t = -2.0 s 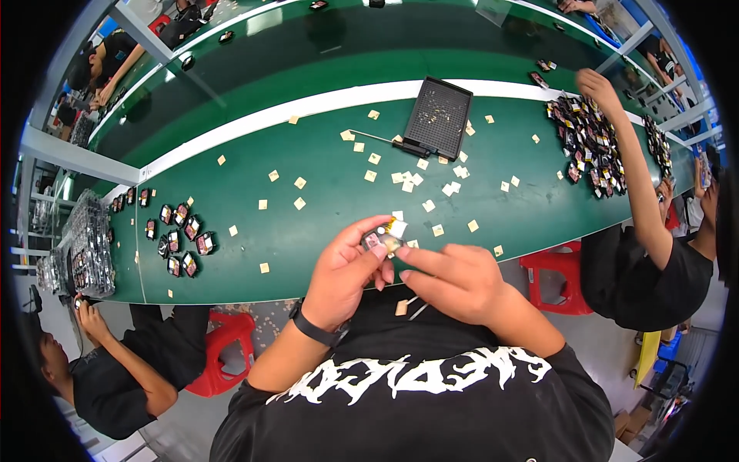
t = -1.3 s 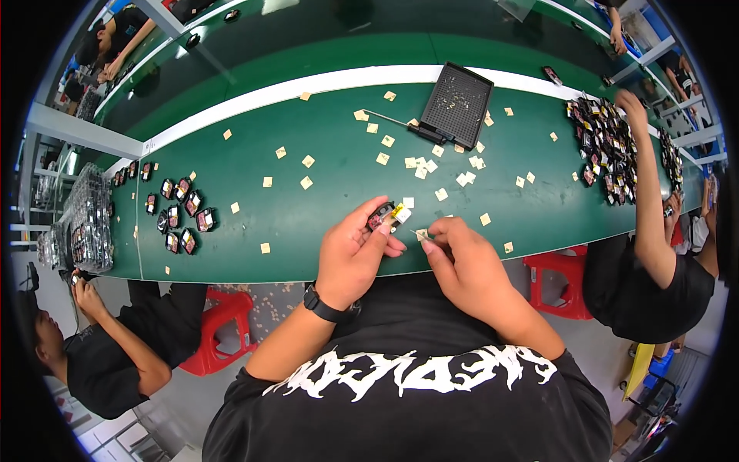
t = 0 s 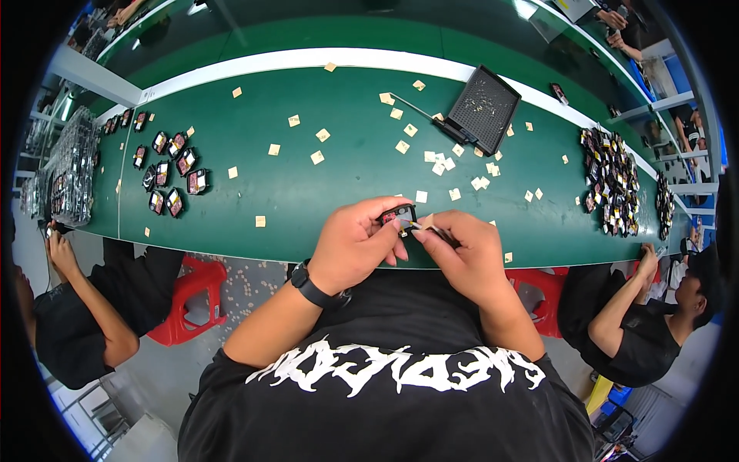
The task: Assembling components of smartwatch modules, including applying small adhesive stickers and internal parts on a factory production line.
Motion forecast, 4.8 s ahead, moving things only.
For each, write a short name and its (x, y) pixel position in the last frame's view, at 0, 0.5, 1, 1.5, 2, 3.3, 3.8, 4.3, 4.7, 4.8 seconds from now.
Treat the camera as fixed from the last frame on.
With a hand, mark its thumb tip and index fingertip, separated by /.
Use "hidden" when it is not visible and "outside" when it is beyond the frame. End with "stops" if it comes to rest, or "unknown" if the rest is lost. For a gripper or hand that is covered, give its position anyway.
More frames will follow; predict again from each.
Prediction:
metal tweezers: (435, 232) (446, 233) (454, 224) hidden hidden hidden (415, 241) (419, 239) (445, 240) (442, 238)
left hand: (395, 222)/(410, 204) (400, 229)/(411, 213) (401, 234)/(418, 215) (396, 236)/(416, 216) (397, 228)/(410, 201) (399, 229)/(407, 214) (391, 226)/(405, 196) (389, 229)/(398, 193) (385, 234)/(401, 192) (389, 238)/(406, 195)
right hand: (422, 237)/(423, 224) (414, 231)/(412, 227) (414, 227)/(428, 228) (404, 230)/(426, 227) (484, 218)/(480, 220) (461, 228)/(460, 227) (412, 247)/(408, 218) (406, 241)/(401, 218) (427, 240)/(424, 225) (427, 234)/(423, 220)

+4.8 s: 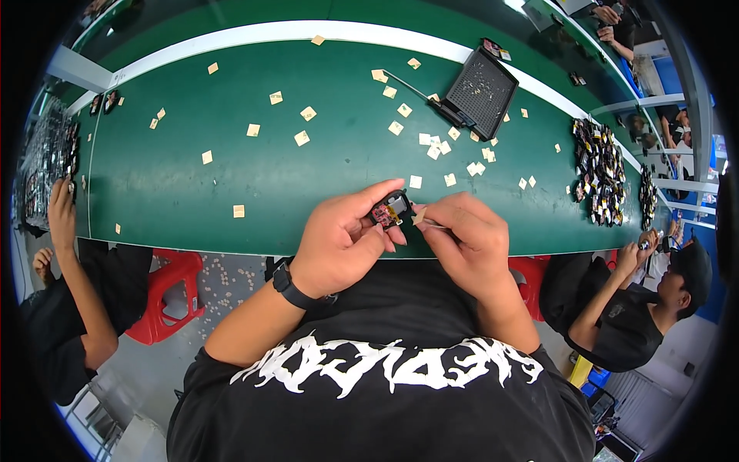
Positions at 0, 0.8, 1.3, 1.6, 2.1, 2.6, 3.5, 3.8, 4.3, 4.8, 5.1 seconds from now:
black smartwatch module: (391, 209) (345, 235) (138, 180) (121, 177) (110, 186) stops
black smartwatch module: (493, 47) (493, 47) (480, 45) (469, 39) (459, 36) (426, 66) (325, 176) (329, 185) (327, 173) (334, 183) (330, 184)
metal tweezers: (439, 228) hidden hidden hidden (462, 30) (438, 18) (370, 163) (407, 181) (382, 182) (367, 193) (363, 194)
left hand: (381, 227)/(400, 181) (335, 252)/(362, 214) (141, 186)/(137, 171) (123, 180)/(119, 174) (97, 236)/(94, 155) unknown
right hand: (423, 223)/(420, 209) (370, 248)/(355, 238) (490, 49)/(506, 29) (469, 47)/(482, 38) (462, 39)/(476, 39) (430, 30)/(440, 17) (362, 183)/(366, 148) (390, 181)/(414, 193) (385, 198)/(389, 186) (368, 200)/(378, 195) (363, 204)/(373, 196)

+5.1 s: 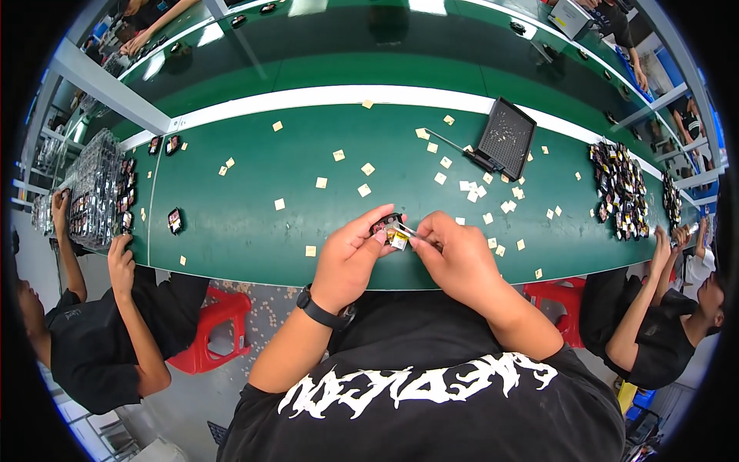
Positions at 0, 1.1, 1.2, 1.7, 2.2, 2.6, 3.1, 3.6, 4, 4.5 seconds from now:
metal tweezers: (416, 234) (428, 240) (423, 240) (426, 234) (425, 225) (421, 226) (411, 246) (402, 267) (395, 265) (392, 266)
left hand: (379, 233)/(389, 206) (382, 235)/(390, 209) (384, 235)/(391, 209) (382, 237)/(388, 212) (377, 233)/(383, 205) (374, 232)/(382, 208) (376, 243)/(386, 212) (364, 236)/(381, 199) (372, 231)/(390, 202) (379, 233)/(399, 209)
right hand: (416, 243)/(425, 236) (408, 247)/(407, 230) (410, 245)/(408, 230) (398, 239)/(403, 238) (397, 231)/(392, 229) (391, 231)/(388, 228) (388, 231)/(411, 225) (399, 257)/(388, 244) (404, 250)/(391, 236) (400, 251)/(389, 238)

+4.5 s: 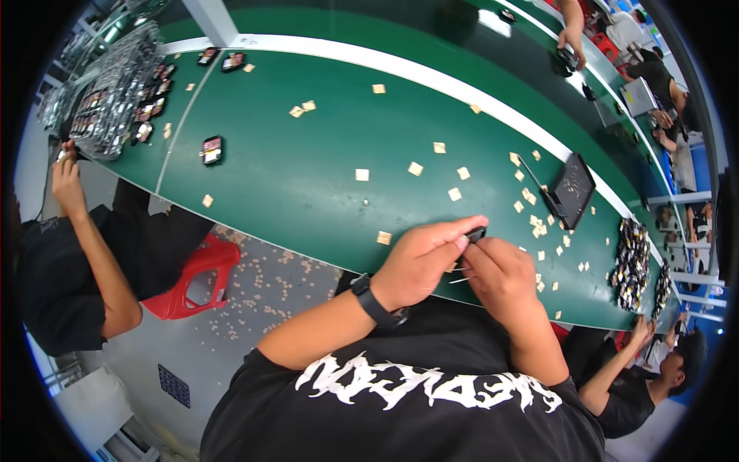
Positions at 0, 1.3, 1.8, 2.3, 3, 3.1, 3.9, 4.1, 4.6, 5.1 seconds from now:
black smartwatch module: (475, 236) (231, 118) (457, 221) (212, 149) stops
black smartwatch module: hidden hidden hidden (622, 293) (560, 275) (549, 274) (487, 257) (490, 251) (496, 250) (496, 274)
metal tweezers: (460, 275) hidden hidden hidden hidden hidden (525, 295) (529, 287) (527, 285) (524, 284)
left hand: (460, 240)/(480, 222) (305, 102)/(300, 74) (638, 368)/(666, 349) (360, 168)/(345, 142) (520, 279)/(528, 255) (524, 273)/(531, 255) (487, 267)/(497, 243) (490, 260)/(502, 234) (503, 268)/(511, 233) (496, 283)/(508, 254)
right hand: (469, 263)/(467, 248) outside unknown

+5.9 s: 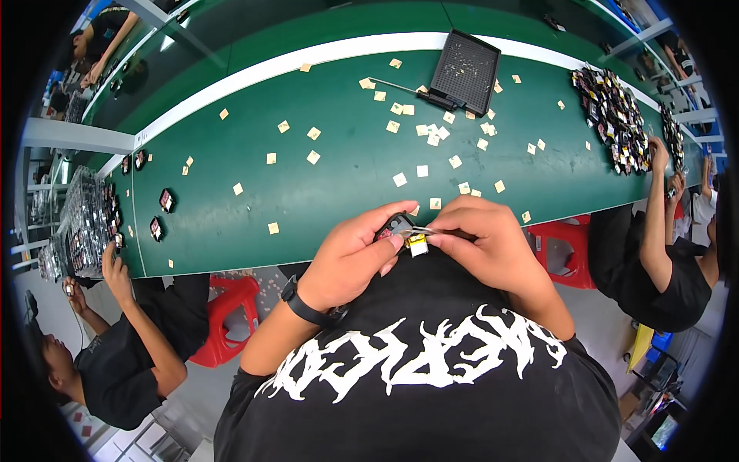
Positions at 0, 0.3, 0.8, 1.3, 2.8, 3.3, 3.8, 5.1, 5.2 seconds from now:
black smartwatch module: (397, 229) (400, 229) (397, 230) (398, 233) (393, 227) (324, 230) (286, 235) (621, 208) (623, 199)
left hand: (397, 241)/(412, 208) (400, 240)/(414, 209) (397, 239)/(411, 207) (402, 238)/(416, 218) (395, 245)/(414, 206) (331, 245)/(342, 196) (292, 265)/(302, 188) (437, 210)/(445, 189) (451, 210)/(453, 194)
right hand: (439, 239)/(436, 231) (425, 243)/(425, 231) (431, 241)/(420, 218) (426, 241)/(423, 229) (403, 227)/(420, 217) (590, 150)/(596, 147) (604, 157)/(611, 145) (612, 212)/(617, 214) (617, 201)/(621, 204)

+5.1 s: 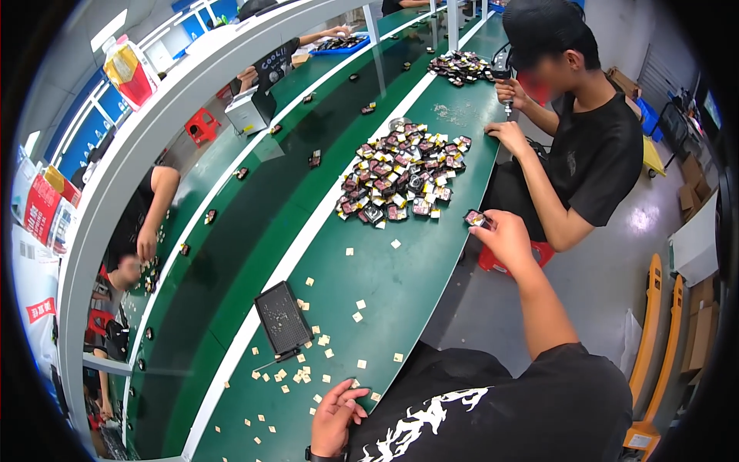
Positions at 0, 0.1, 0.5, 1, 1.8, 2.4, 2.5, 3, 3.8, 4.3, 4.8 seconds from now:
black smartwatch module: (476, 219) (474, 205) (480, 161) stops
black smartwatch module: hidden hidden (445, 197) (454, 201) (320, 409) (310, 405) (304, 403) (313, 411) (303, 416) (316, 418) (326, 419)
metal tweezers: hidden hidden hidden hidden (345, 371) (339, 378) (332, 389) (318, 406) (332, 416) hidden hidden
left hand: (350, 402)/(349, 382) (353, 398)/(354, 381) (349, 402)/(347, 382) (355, 401)/(356, 383) (325, 408)/(316, 395) (317, 408)/(314, 399) (314, 408)/(309, 397) (324, 419)/(306, 406) (309, 422)/(307, 401) (320, 425)/(321, 411) (333, 429)/(325, 412)
right hand: (474, 232)/(483, 222) (473, 213)/(480, 204) (444, 204)/(456, 185) (446, 211)/(458, 198) (342, 380)/(336, 374) (339, 381)/(335, 380) (338, 390)/(333, 387) (331, 402)/(320, 402) (330, 423)/(306, 418) (328, 418)/(324, 414) (334, 422)/(330, 418)

